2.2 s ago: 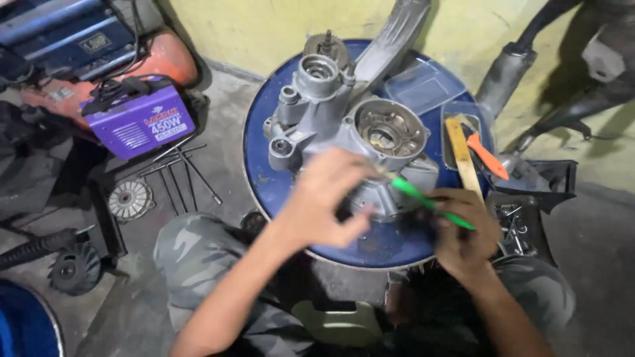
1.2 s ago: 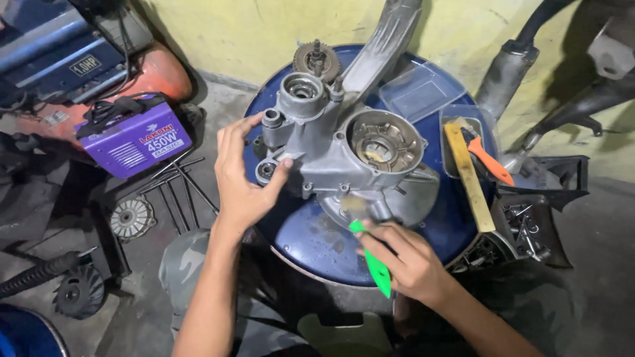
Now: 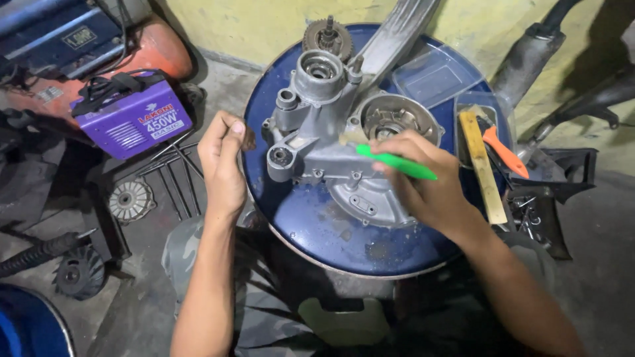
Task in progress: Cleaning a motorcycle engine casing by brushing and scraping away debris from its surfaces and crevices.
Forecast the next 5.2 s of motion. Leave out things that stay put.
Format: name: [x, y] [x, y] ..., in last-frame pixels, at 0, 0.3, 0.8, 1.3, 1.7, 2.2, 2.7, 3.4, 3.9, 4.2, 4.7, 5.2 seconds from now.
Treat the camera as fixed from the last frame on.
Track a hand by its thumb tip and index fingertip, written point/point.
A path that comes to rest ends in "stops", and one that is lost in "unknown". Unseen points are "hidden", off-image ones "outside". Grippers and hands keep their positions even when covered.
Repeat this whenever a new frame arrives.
green-handled paintbrush: [385, 158] [419, 169] [325, 249] [316, 237] [319, 239] [341, 243] [350, 238] [373, 237] [411, 196] [420, 207] [411, 221] [383, 264]
left hand: [239, 125]/[248, 141] [233, 123]/[244, 144] [217, 125]/[230, 147] [217, 126]/[234, 147] [220, 126]/[236, 147] [216, 127]/[233, 150] [221, 130]/[236, 151] [223, 130]/[239, 151] [233, 130]/[247, 150] [248, 135]/[250, 146] [246, 134]/[251, 146] [253, 140]/[246, 152]
right hand: [383, 163]/[369, 154] [411, 171]/[401, 159] [324, 260]/[319, 256] [315, 242]/[308, 238] [320, 245]/[311, 243] [335, 253]/[334, 249] [344, 240]/[344, 239] [373, 240]/[372, 238] [404, 195]/[399, 192] [413, 207]/[416, 208] [401, 220]/[404, 224] [372, 253]/[380, 267]

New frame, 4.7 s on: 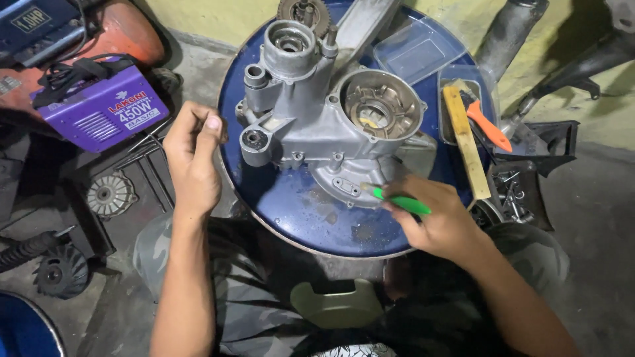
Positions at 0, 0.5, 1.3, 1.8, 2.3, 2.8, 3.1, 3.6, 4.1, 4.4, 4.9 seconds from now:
green-handled paintbrush: [393, 199] [367, 245] [378, 236] [345, 262] [339, 247] [361, 258] [347, 247] [336, 251] [333, 250] [329, 228] [326, 232]
right hand: [382, 199]/[386, 203] [356, 234]/[364, 248] [370, 241]/[367, 237] [345, 273]/[340, 268] [339, 256]/[335, 250] [351, 266]/[355, 257] [340, 244]/[338, 251] [329, 252]/[329, 254] [330, 249]/[328, 255] [330, 241]/[322, 237] [326, 242]/[316, 237]

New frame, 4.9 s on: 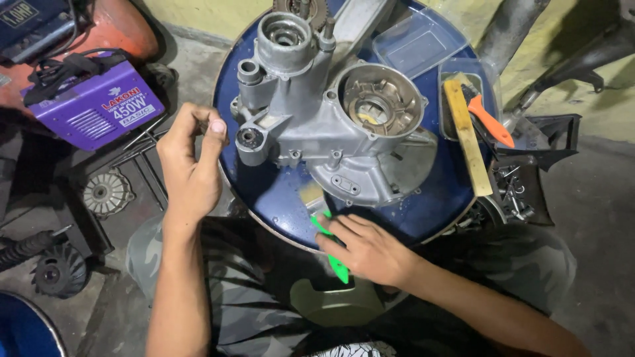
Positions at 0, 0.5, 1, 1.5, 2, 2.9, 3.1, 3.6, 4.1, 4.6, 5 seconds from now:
green-handled paintbrush: [325, 232] [526, 131] [517, 65] [493, 72] [491, 77] stops
small black scrubbing brush: hidden hidden hidden hidden hidden [499, 112] [524, 99] [361, 182] [352, 168] [381, 146] [385, 145]
left hand: [217, 120]/[222, 131] [218, 119]/[220, 134] [212, 115]/[215, 132] [213, 117]/[219, 131] [208, 117]/[215, 133] [207, 101]/[211, 120] [196, 99]/[201, 120] [221, 99]/[231, 99] [207, 86]/[222, 92] [261, 202]/[269, 184] [315, 194]/[324, 174]
right hand: [325, 242]/[315, 237] [507, 127]/[505, 125] [525, 54]/[525, 55] [499, 61]/[509, 69] [510, 93]/[512, 92] [503, 124]/[522, 119] [539, 117]/[554, 111] [382, 196]/[358, 191] [369, 171]/[348, 170] [401, 146]/[395, 140] [400, 140]/[396, 139]

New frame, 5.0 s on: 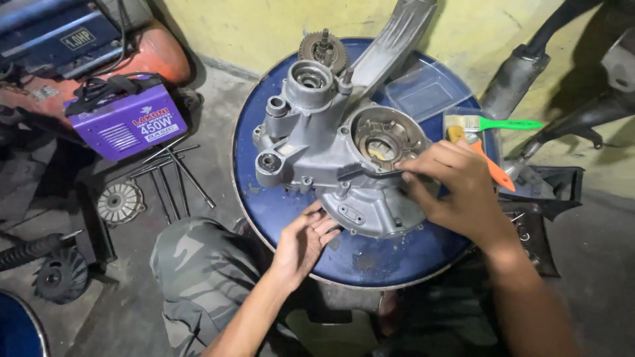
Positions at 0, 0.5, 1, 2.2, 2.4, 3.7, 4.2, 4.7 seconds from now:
small black scrubbing brush: [387, 174] [390, 176] [385, 177] [368, 164] [359, 172] [381, 151] stops
left hand: [319, 216]/[329, 198] [337, 221]/[332, 198] [303, 220]/[301, 198] [220, 96]/[230, 118] [230, 109]/[237, 132] [296, 169]/[275, 153] [302, 164]/[274, 158] [300, 163]/[276, 157]
right hand: [401, 170]/[397, 169] [404, 173]/[398, 171] [399, 176]/[395, 171] [381, 171]/[376, 164] [374, 176]/[368, 173] [396, 149]/[396, 144] stops

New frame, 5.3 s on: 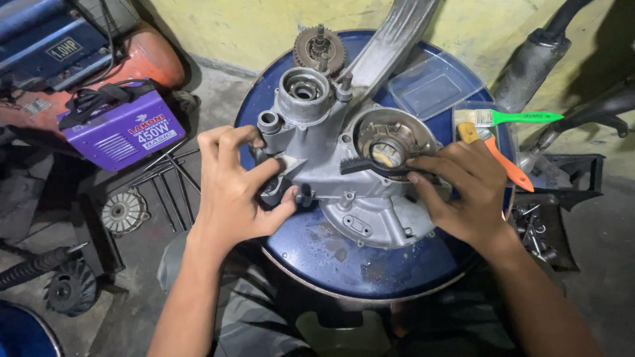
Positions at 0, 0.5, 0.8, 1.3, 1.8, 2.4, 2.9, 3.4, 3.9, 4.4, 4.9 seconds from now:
small black scrubbing brush: [392, 171] [393, 171] [392, 170] [397, 169] [397, 170] [398, 169] [393, 169] [392, 169] [391, 172] [370, 188] [370, 188]
left hand: [298, 188]/[275, 177] [294, 185]/[274, 175] [295, 184]/[274, 178] [291, 181]/[271, 177] [287, 175]/[270, 178] [289, 175]/[274, 175] [274, 165]/[255, 164] [264, 163]/[249, 173] [275, 163]/[284, 171] [306, 178]/[300, 177] [318, 183]/[314, 185]
right hand: [407, 166]/[407, 165] [408, 165]/[408, 164] [405, 167]/[406, 165] [413, 165]/[414, 164] [411, 165]/[413, 164] [412, 165]/[413, 163] [407, 165]/[409, 162] [410, 165]/[412, 164] [408, 168]/[411, 167] [390, 192]/[396, 187] [395, 180]/[397, 186]

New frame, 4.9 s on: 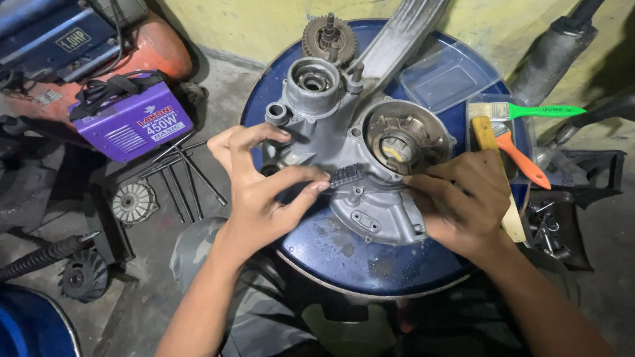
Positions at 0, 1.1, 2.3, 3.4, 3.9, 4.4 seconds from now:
left hand: [328, 177]/[323, 178] [332, 182]/[322, 179] [332, 194]/[323, 186] [327, 189]/[322, 189] [331, 187]/[320, 182] [332, 184]/[317, 181]
right hand: [407, 174]/[410, 181] [402, 178]/[407, 184] [398, 182]/[402, 186] [393, 183]/[396, 188] stops

